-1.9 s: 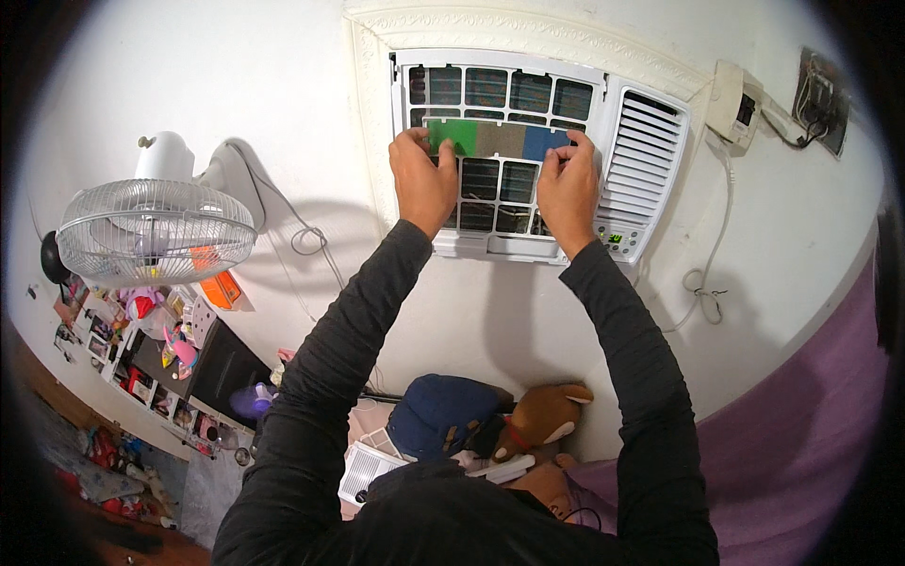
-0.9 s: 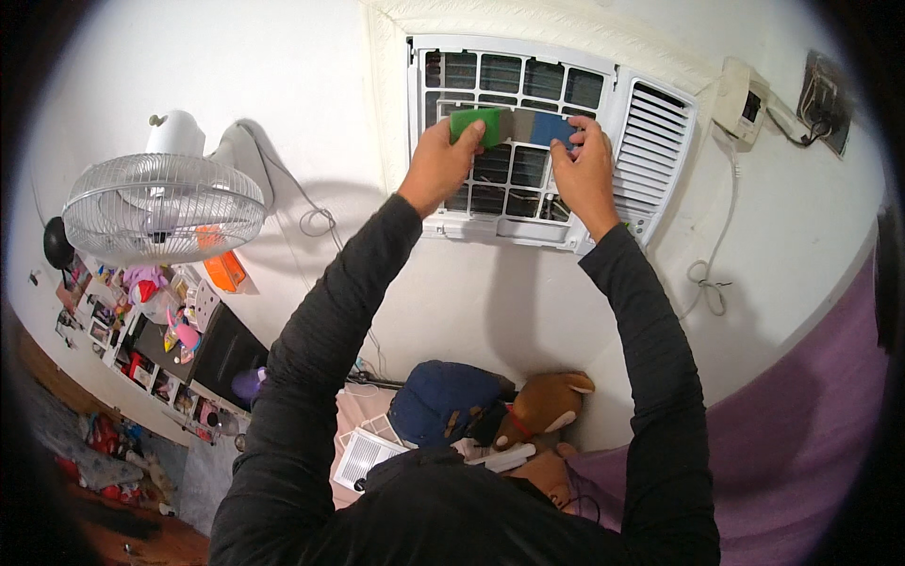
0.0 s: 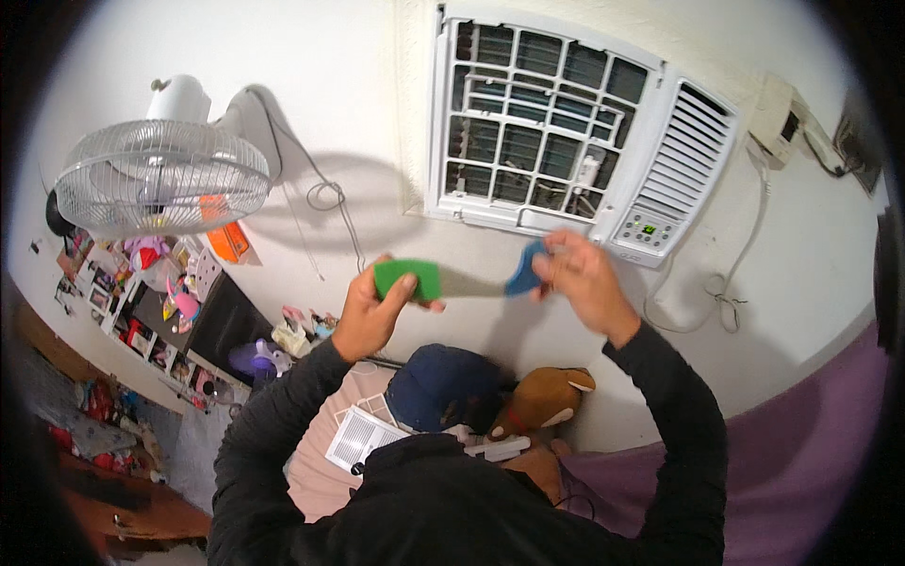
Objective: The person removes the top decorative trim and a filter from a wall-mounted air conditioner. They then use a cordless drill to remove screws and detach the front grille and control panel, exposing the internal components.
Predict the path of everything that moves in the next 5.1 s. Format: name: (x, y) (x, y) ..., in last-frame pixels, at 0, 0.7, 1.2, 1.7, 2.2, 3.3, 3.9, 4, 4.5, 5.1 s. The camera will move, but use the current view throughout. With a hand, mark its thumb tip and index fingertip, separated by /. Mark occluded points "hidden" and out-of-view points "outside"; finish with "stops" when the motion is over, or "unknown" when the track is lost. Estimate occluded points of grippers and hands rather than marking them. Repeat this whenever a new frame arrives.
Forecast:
green, grey and blue filter strip: (468, 282) (322, 415) (348, 413) hidden hidden hidden (347, 416) stops
left hand: (408, 275)/(419, 277) (318, 437)/(319, 436) (335, 440)/(332, 440) (405, 373)/(406, 375) (656, 184)/(657, 196) (645, 155)/(672, 197) (563, 137)/(562, 125) (517, 60)/(508, 34) (508, 34)/(485, 4) (511, 34)/(487, 5)
right hand: (539, 260)/(536, 249) (497, 449)/(502, 442) (500, 467)/(505, 461) (515, 392)/(516, 384) (684, 184)/(675, 173) (690, 143)/(676, 145) (679, 145)/(681, 122) (668, 116)/(673, 88) (618, 67)/(635, 46) (618, 64)/(636, 47)

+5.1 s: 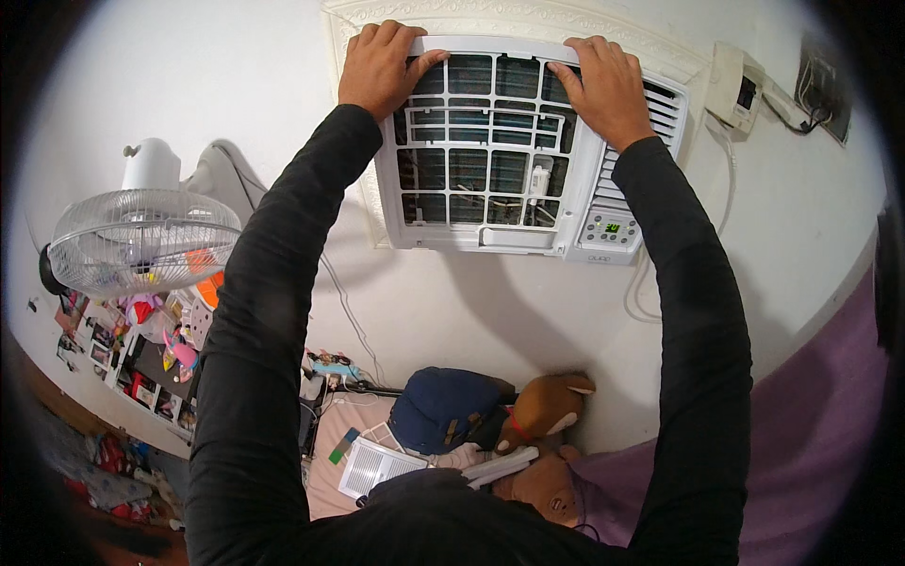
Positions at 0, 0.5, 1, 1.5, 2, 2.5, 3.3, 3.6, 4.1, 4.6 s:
left hand: (445, 59)/(419, 33) (447, 59)/(421, 33) (434, 71)/(426, 32) (446, 240)/(442, 219) (455, 251)/(441, 221) stops
right hand: (555, 67)/(571, 45) (553, 66)/(572, 45) (565, 76)/(572, 39) (520, 226)/(519, 221) (496, 208)/(491, 209) (500, 204)/(491, 201) (489, 206)/(490, 196) stops

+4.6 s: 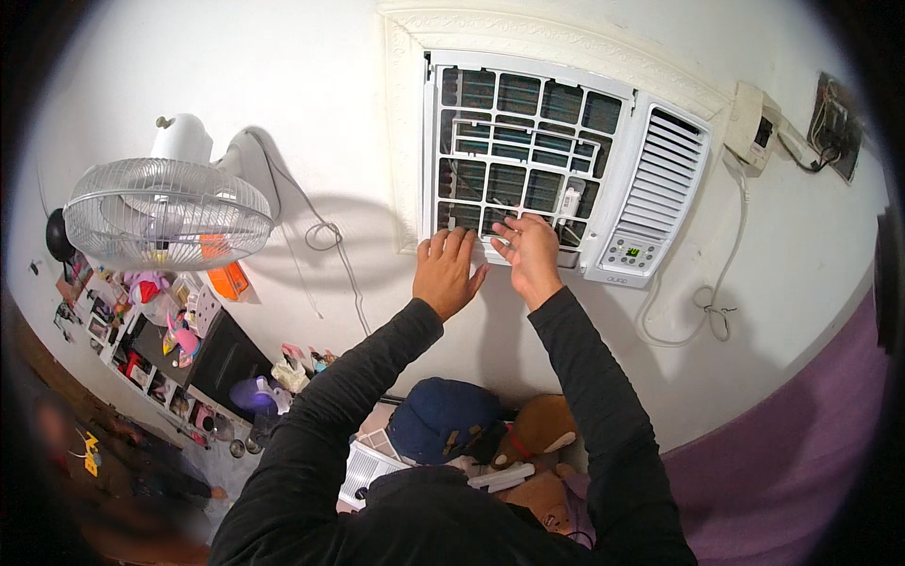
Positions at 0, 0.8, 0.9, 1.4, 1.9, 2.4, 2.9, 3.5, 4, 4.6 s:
left hand: (484, 267)/(471, 233) (485, 267)/(471, 232) (483, 266)/(471, 232) (482, 267)/(472, 232) (484, 266)/(474, 232) (481, 268)/(471, 232) (494, 274)/(477, 233) (238, 472)/(222, 453) (169, 504)/(163, 517) (221, 489)/(211, 486)
right hand: (514, 220)/(516, 216) (514, 219)/(518, 215) (514, 220)/(518, 215) (524, 228)/(531, 216) (753, 466)/(703, 505) (748, 500)/(692, 530) (528, 285)/(530, 235) (504, 433)/(503, 421) (470, 445)/(471, 434) (480, 438)/(482, 428)

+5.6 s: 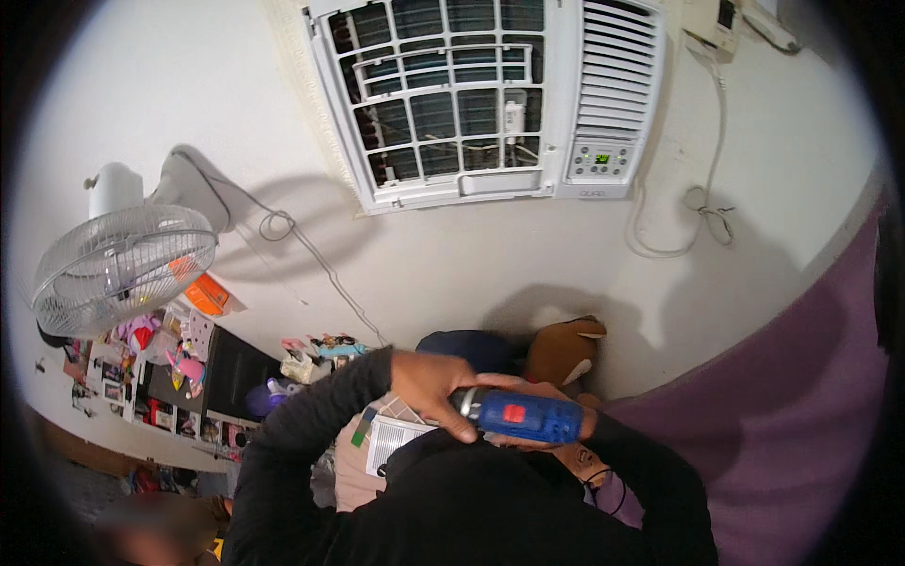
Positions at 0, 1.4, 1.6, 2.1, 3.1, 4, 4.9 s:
blue cordless drill: (516, 415) (602, 280) (558, 229) (500, 225) (589, 351) (542, 400) (546, 375)
left hand: (474, 440)/(468, 422) (558, 170)/(575, 178) (554, 170)/(576, 177) (549, 171)/(558, 172) (518, 177)/(530, 184) (199, 447)/(202, 438) (241, 483)/(242, 488)
right hand: (502, 439)/(484, 380) (597, 317)/(633, 273) (602, 321)/(634, 276) (605, 319)/(640, 272) (613, 375)/(634, 332) (535, 433)/(539, 387) (533, 405)/(535, 360)

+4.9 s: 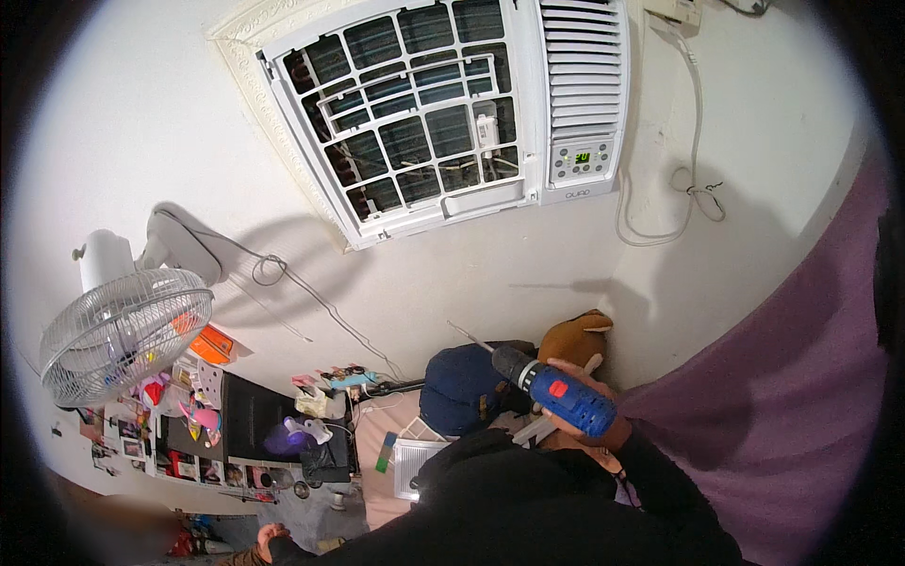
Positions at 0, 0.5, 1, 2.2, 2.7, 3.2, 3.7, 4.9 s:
blue cordless drill: (554, 391) (602, 344) (604, 321) (607, 352) (624, 346) (626, 345) (622, 359) (602, 400)
white air conditioner front grille with control panel: (457, 108) (457, 108) (462, 106) (438, 93) (430, 82) (451, 100) (464, 100) (465, 105)
left hand: (272, 525)/(274, 529) (338, 361)/(327, 351) (339, 178)/(323, 178) (310, 227)/(299, 252) (301, 225)/(293, 241) (319, 207)/(308, 219) (340, 202)/(315, 207) (362, 23)/(339, 2)
right hand: (549, 412)/(544, 367) (585, 377)/(592, 309) (591, 357)/(592, 291) (602, 367)/(599, 328) (612, 368)/(627, 313) (619, 375)/(617, 323) (616, 386)/(613, 335) (588, 431)/(594, 380)

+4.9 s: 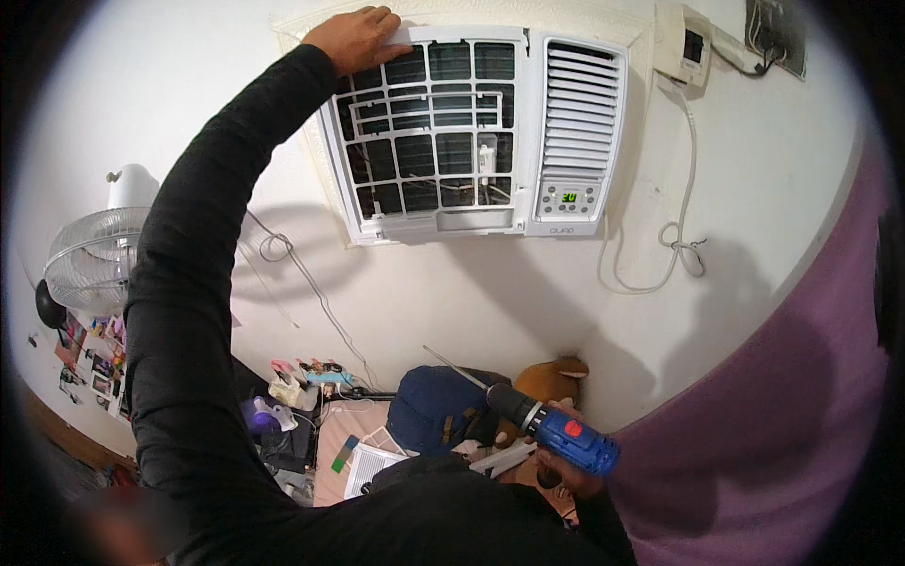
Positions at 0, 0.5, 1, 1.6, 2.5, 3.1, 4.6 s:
blue cordless drill: (556, 430) (555, 440) (555, 436) (516, 434) (337, 410) hidden hidden
left hand: (402, 47)/(388, 24) (445, 45)/(432, 12) (584, 49)/(563, 32) (582, 45)/(560, 28) (572, 49)/(550, 34) (574, 53)/(555, 35) (510, 56)/(493, 30)
right hand: (537, 458)/(551, 409) (537, 465)/(552, 417) (537, 456)/(545, 416) (502, 452)/(515, 419) (350, 429)/(349, 415) (300, 436)/(300, 422) (584, 59)/(580, 45)

